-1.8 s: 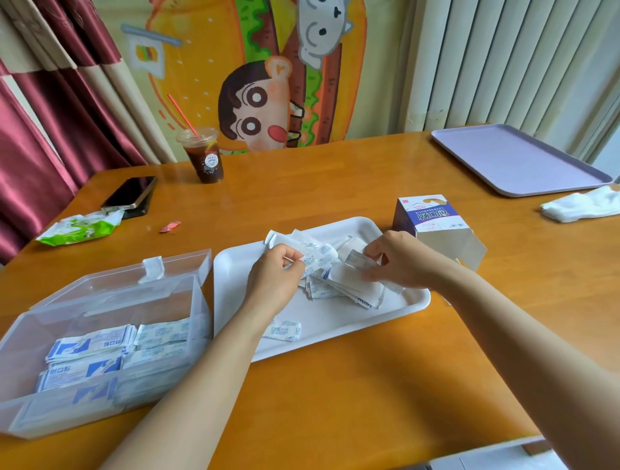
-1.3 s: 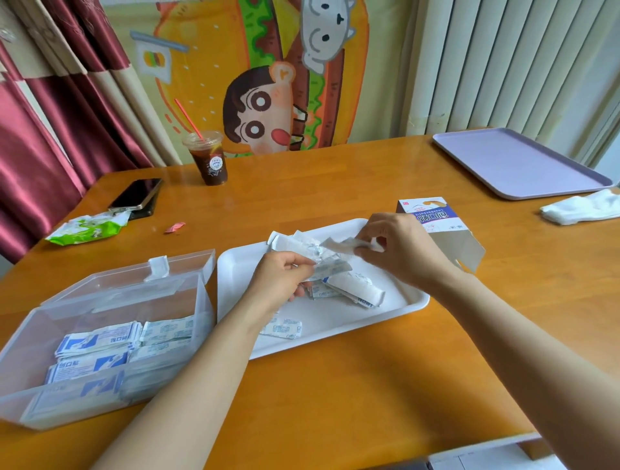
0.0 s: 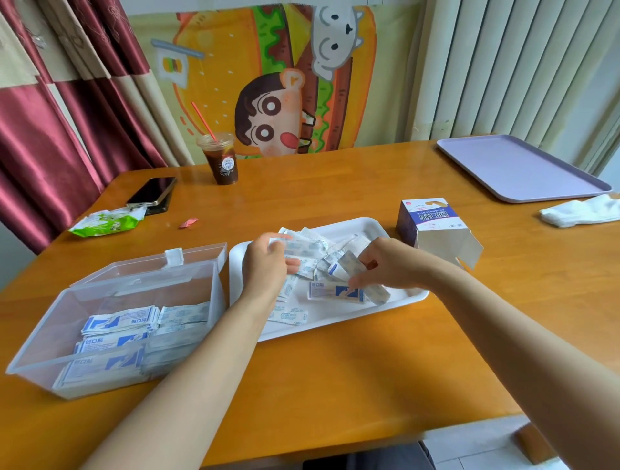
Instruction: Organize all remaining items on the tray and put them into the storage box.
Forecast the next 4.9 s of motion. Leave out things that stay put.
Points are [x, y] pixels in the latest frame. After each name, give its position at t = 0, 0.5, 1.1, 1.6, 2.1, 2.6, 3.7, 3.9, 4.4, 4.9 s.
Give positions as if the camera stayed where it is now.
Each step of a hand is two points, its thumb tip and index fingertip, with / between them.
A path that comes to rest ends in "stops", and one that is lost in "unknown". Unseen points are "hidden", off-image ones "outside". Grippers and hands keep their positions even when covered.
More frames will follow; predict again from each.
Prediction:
first stack of white-green bandages: [300, 248] [319, 264] [326, 263] [308, 261] [305, 262] [301, 258] [322, 261] [348, 257] [339, 264] [351, 247]
left hand: [274, 246]/[291, 241] [295, 253]/[310, 252] [312, 256]/[321, 255] [281, 258]/[296, 251] [278, 260]/[293, 252] [271, 258]/[287, 248] [298, 252]/[315, 250] [323, 245]/[334, 241] [338, 282]/[328, 269] [334, 249]/[339, 234]
right hand: [349, 283]/[376, 282] [349, 261]/[372, 265] [335, 273]/[339, 263] [353, 287]/[356, 267] [359, 265]/[364, 265] [347, 287]/[352, 281] [333, 249]/[335, 236] [358, 253]/[355, 248] [344, 273]/[354, 258] [357, 258]/[361, 252]

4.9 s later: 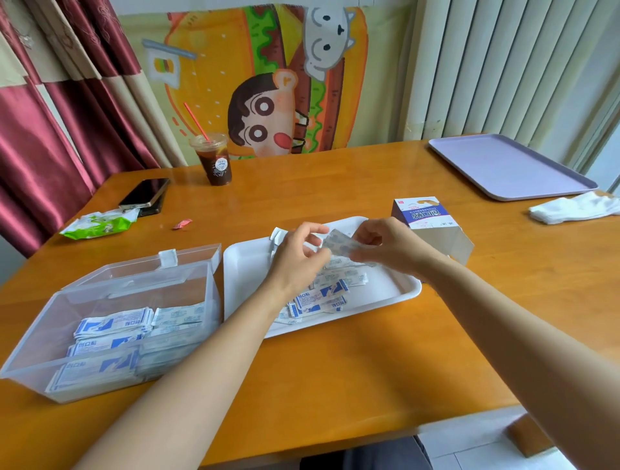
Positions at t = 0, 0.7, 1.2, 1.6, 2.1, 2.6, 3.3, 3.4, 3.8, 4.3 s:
first stack of white-green bandages: [344, 246] [341, 290] [342, 291] [339, 290] [325, 266] [166, 268] [166, 304] [175, 311] [178, 318] [178, 318]
left hand: [327, 248]/[333, 234] [329, 296]/[323, 284] [329, 271]/[326, 282] [327, 278]/[326, 273] [330, 264]/[324, 262] [153, 248]/[162, 262] [144, 295]/[154, 305] [152, 300]/[165, 310] [175, 296]/[165, 305] [200, 265]/[202, 281]
right hand: [351, 257]/[354, 251] [361, 295]/[357, 280] [361, 292]/[356, 283] [360, 286]/[357, 282] [345, 265]/[347, 266] [197, 262]/[194, 261] [191, 275]/[186, 264] [191, 282]/[185, 267] [194, 287]/[189, 272] [232, 247]/[236, 252]

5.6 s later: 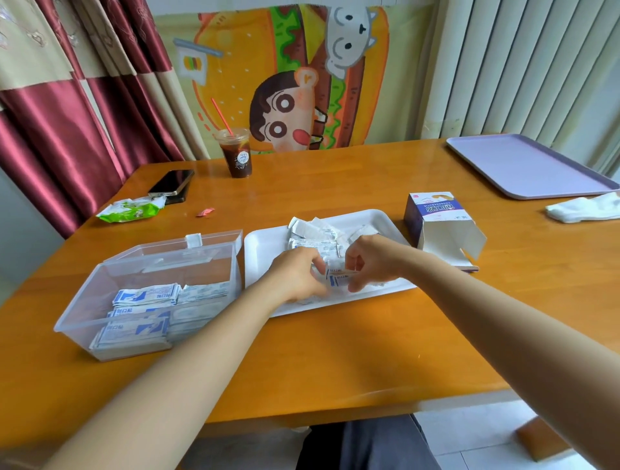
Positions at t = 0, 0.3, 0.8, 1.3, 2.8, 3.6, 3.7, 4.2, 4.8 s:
blue-printed bandage strip: [339, 278] [354, 281] [382, 281] stops
second stack of white-green bandages: hidden hidden [347, 265] [344, 263] [339, 247] [343, 248] [346, 246] [337, 245] [338, 250]
left hand: [328, 289]/[326, 271] [343, 288]/[337, 272] [325, 276]/[323, 275] [323, 283]/[319, 277] [321, 240]/[331, 235] [317, 245]/[323, 241] [317, 246]/[321, 242] [321, 239]/[331, 235] [320, 239]/[330, 236]
right hand: [349, 290]/[347, 276] [361, 289]/[358, 276] [373, 279]/[368, 275] [349, 277]/[354, 254] [339, 250]/[336, 243] [347, 246]/[345, 240] [349, 244]/[351, 237] [327, 250]/[331, 247] [332, 253]/[356, 256]

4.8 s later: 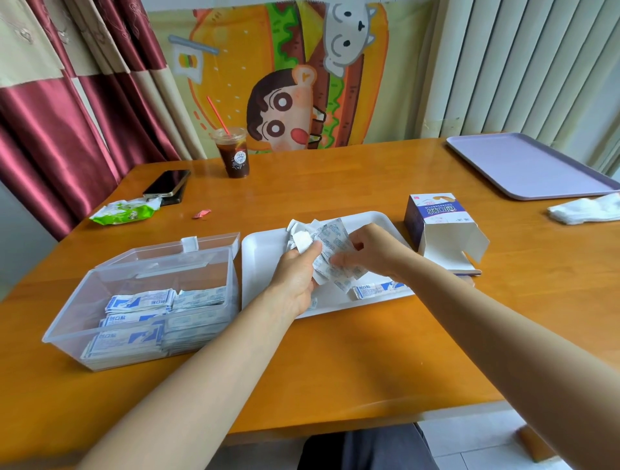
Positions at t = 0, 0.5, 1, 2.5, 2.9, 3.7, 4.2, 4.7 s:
second stack of white-green bandages: [337, 254] [337, 251] [358, 236] [356, 245] [362, 258] [367, 263] [366, 264] [363, 268]
left hand: [319, 243]/[329, 240] [320, 236]/[331, 233] [309, 258]/[314, 239] [350, 258]/[336, 238] [359, 264]/[350, 261] [352, 252]/[351, 260] [348, 255]/[349, 249] [357, 260]/[352, 256]
right hand: [332, 258]/[356, 261] [336, 253]/[356, 253] [351, 245]/[363, 247] [369, 251]/[376, 251] [371, 271]/[361, 257] [376, 268]/[372, 262] [376, 267]/[371, 261] [378, 273]/[373, 263]

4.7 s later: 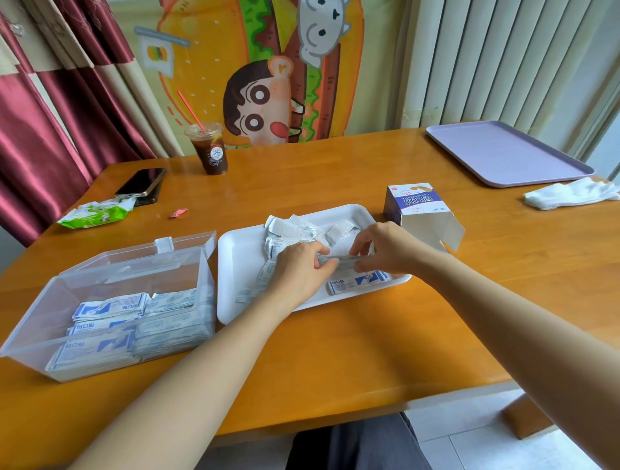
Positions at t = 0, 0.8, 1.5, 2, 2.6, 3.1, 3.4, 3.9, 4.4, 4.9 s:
second stack of white-green bandages: [341, 262] [325, 228] [157, 261] [158, 260] [188, 294] [187, 294] [188, 294] [180, 295] [172, 296] [172, 296]
third stack of white-green bandages: hidden hidden hidden hidden hidden hidden hidden [303, 258] [301, 253] [314, 222]
left hand: [334, 255]/[330, 250] [303, 216]/[306, 219] [148, 263]/[137, 275] [165, 274]/[173, 248] [180, 296]/[177, 287] [175, 294]/[169, 290] [170, 288]/[169, 293] [280, 223]/[281, 226] [287, 260]/[279, 236] [285, 231]/[288, 227]
right hand: [357, 266]/[352, 256] [340, 231]/[342, 229] [168, 262]/[170, 247] [177, 257]/[177, 251] [195, 270]/[191, 264] [195, 273]/[192, 267] [196, 274]/[192, 269] [305, 242]/[299, 241] [310, 259]/[308, 242] [325, 232]/[329, 232]

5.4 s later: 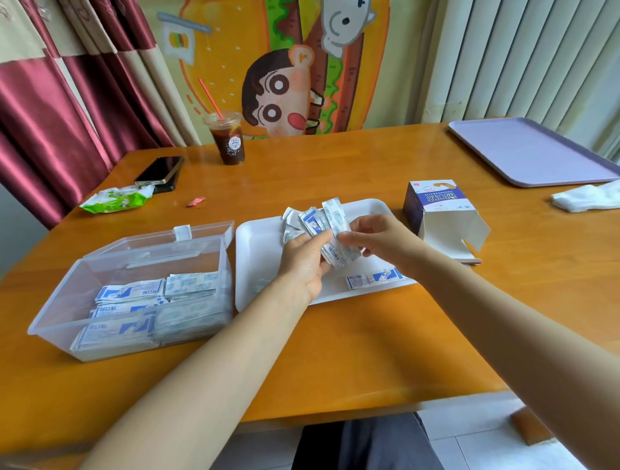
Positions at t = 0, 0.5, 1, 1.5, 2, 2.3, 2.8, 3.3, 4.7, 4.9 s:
third stack of white-green bandages: [338, 231] [358, 224] [344, 230] [349, 224] [337, 233] [342, 227] [348, 222] [354, 225] [392, 199] [372, 215]
bunch of blue-printed bandages: [316, 231] [319, 241] [323, 245] [313, 244] [314, 233] [314, 230] [302, 241] [328, 223] [377, 269] [376, 273]
left hand: [330, 233]/[330, 222] [319, 235]/[326, 229] [335, 236]/[337, 232] [308, 245]/[325, 238] [325, 235]/[328, 226] [321, 227]/[330, 222] [310, 233]/[315, 233] [346, 226]/[347, 222] [374, 262]/[368, 263] [333, 231]/[349, 231]
right hand: [337, 234]/[343, 241] [357, 231]/[360, 231] [343, 239]/[349, 236] [349, 235]/[355, 232] [336, 244]/[334, 244] [343, 235]/[344, 238] [348, 230]/[341, 230] [354, 235]/[348, 235] [401, 213]/[411, 213] [386, 219]/[392, 224]

